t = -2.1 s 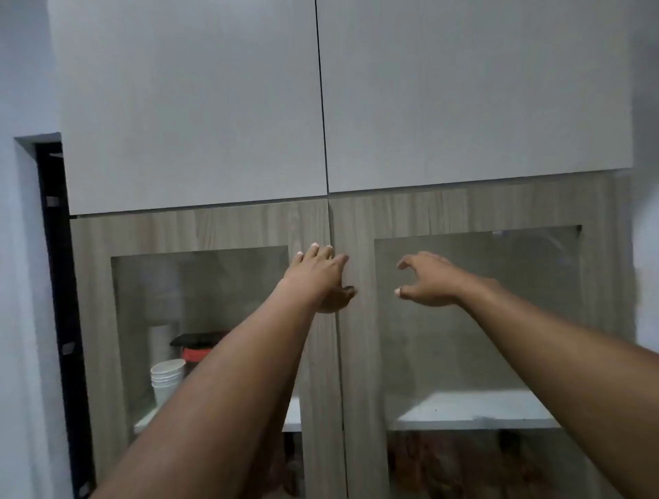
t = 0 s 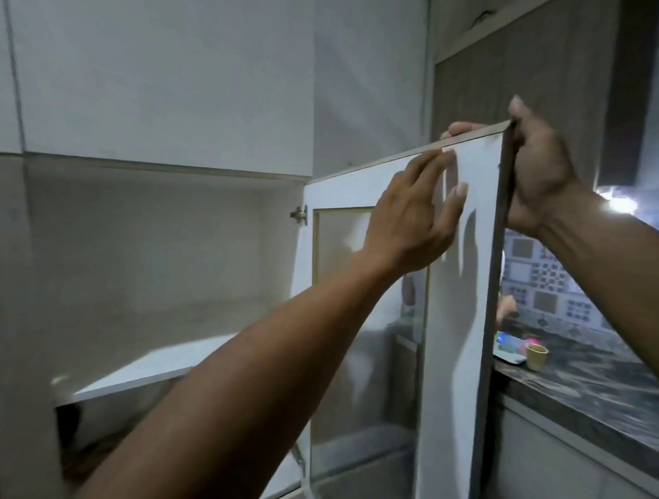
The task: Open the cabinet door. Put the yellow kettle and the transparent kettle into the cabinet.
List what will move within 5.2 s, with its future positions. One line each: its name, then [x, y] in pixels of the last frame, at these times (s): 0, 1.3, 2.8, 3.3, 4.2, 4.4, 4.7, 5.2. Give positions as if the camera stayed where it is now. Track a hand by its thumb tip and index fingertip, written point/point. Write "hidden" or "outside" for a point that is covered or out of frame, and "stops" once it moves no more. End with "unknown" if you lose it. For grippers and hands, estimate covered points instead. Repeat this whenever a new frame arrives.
wood-framed glass cabinet door: [391, 345] [403, 328] hidden hidden hidden hidden hidden hidden
yellow plastic kettle: hidden hidden outside outside outside outside outside [159, 333]
transparent kettle with green lid: hidden hidden hidden hidden outside outside outside [27, 371]
left hand: [461, 183]/[448, 151] [506, 243]/[503, 206] unknown
right hand: [514, 97]/[454, 129] [518, 262]/[545, 214] unknown

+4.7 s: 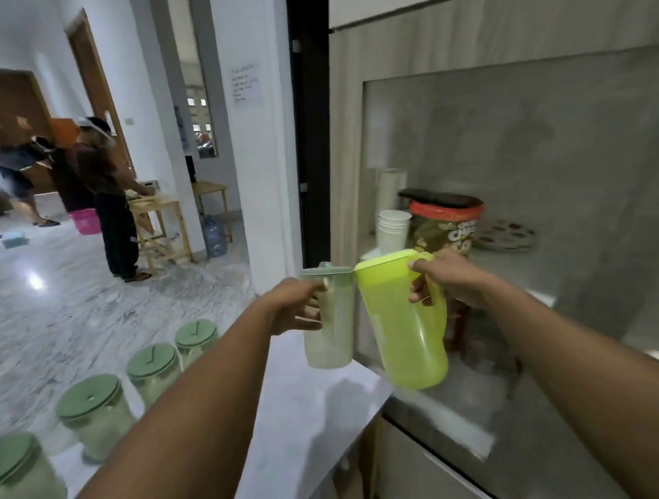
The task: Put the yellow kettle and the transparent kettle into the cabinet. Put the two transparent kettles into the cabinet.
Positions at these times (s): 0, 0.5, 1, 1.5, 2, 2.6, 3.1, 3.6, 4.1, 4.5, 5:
yellow plastic kettle: [404, 320] outside outside outside outside outside stops
transparent kettle with green lid: [328, 316] outside outside outside outside outside stops
left hand: [325, 290]/[326, 302] outside outside outside outside outside outside [405, 310]/[374, 313] [118, 398]/[105, 415] [155, 382]/[139, 396] [163, 378]/[169, 389]
right hand: [410, 267]/[413, 276] outside outside outside outside outside outside [475, 302]/[476, 309] [206, 365]/[217, 364] [191, 356]/[207, 361] [187, 350]/[190, 362]

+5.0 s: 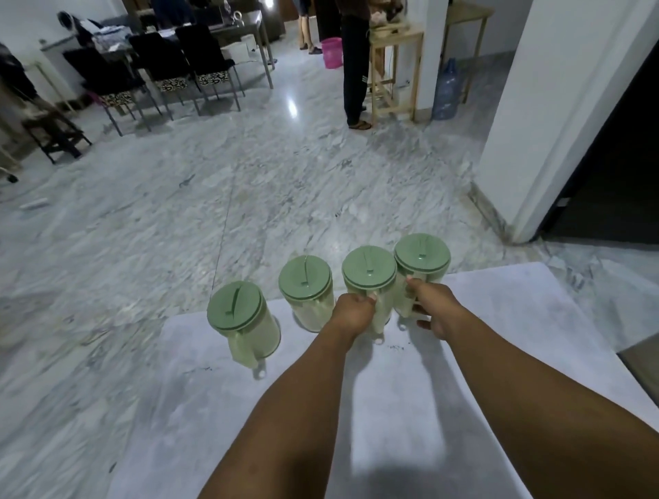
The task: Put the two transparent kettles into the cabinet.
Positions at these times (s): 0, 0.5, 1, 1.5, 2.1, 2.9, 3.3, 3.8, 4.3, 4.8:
transparent kettle with green lid: [419, 271] [546, 391] hidden hidden hidden hidden hidden hidden hidden hidden
transparent kettle with green lid: [370, 285] [438, 374] hidden hidden hidden hidden hidden hidden hidden hidden
left hand: [372, 298]/[374, 312] [452, 368]/[451, 368] unknown
right hand: [406, 276]/[404, 288] [590, 352]/[567, 357] unknown

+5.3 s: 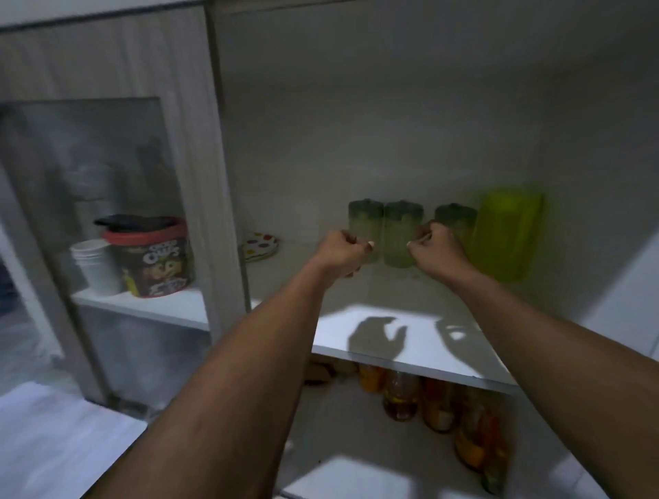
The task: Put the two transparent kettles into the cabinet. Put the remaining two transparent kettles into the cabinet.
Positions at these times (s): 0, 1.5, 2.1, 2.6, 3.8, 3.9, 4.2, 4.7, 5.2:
transparent kettle with green lid: hidden outside outside outside [525, 282] [532, 285] [506, 259] [478, 253] [481, 256]
transparent kettle with green lid: hidden outside outside outside [401, 278] [419, 277] [435, 256] [428, 247] [429, 248]
left hand: [372, 243]/[364, 251] outside outside outside [396, 245]/[404, 260] [421, 245]/[423, 259] [442, 239]/[446, 254] [438, 238]/[436, 252] [431, 223]/[419, 238]
right hand: [410, 243]/[413, 241] outside outside outside [533, 254]/[530, 264] [538, 257]/[537, 266] [514, 250]/[513, 255] [480, 246]/[486, 255] [500, 244]/[522, 243]

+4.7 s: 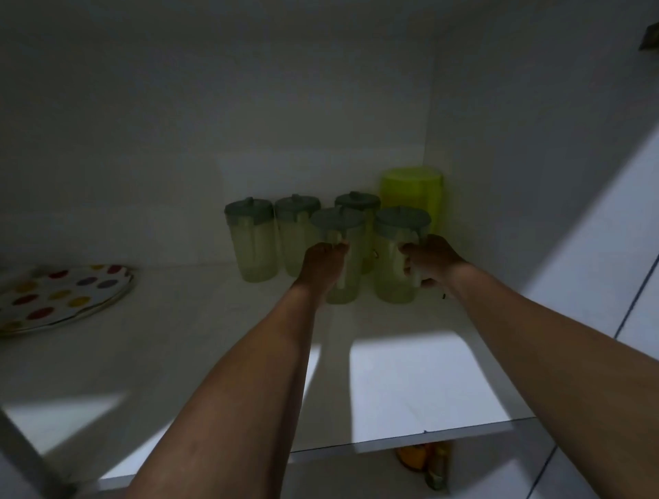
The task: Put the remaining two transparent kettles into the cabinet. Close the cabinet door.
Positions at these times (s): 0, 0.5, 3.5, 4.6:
wood-framed glass cabinet door: [644, 324] [644, 324] hidden [371, 434]
left hand: [349, 241]/[350, 259] [339, 228]/[325, 245] unknown
right hand: [398, 243]/[404, 251] [424, 242]/[443, 234] unknown

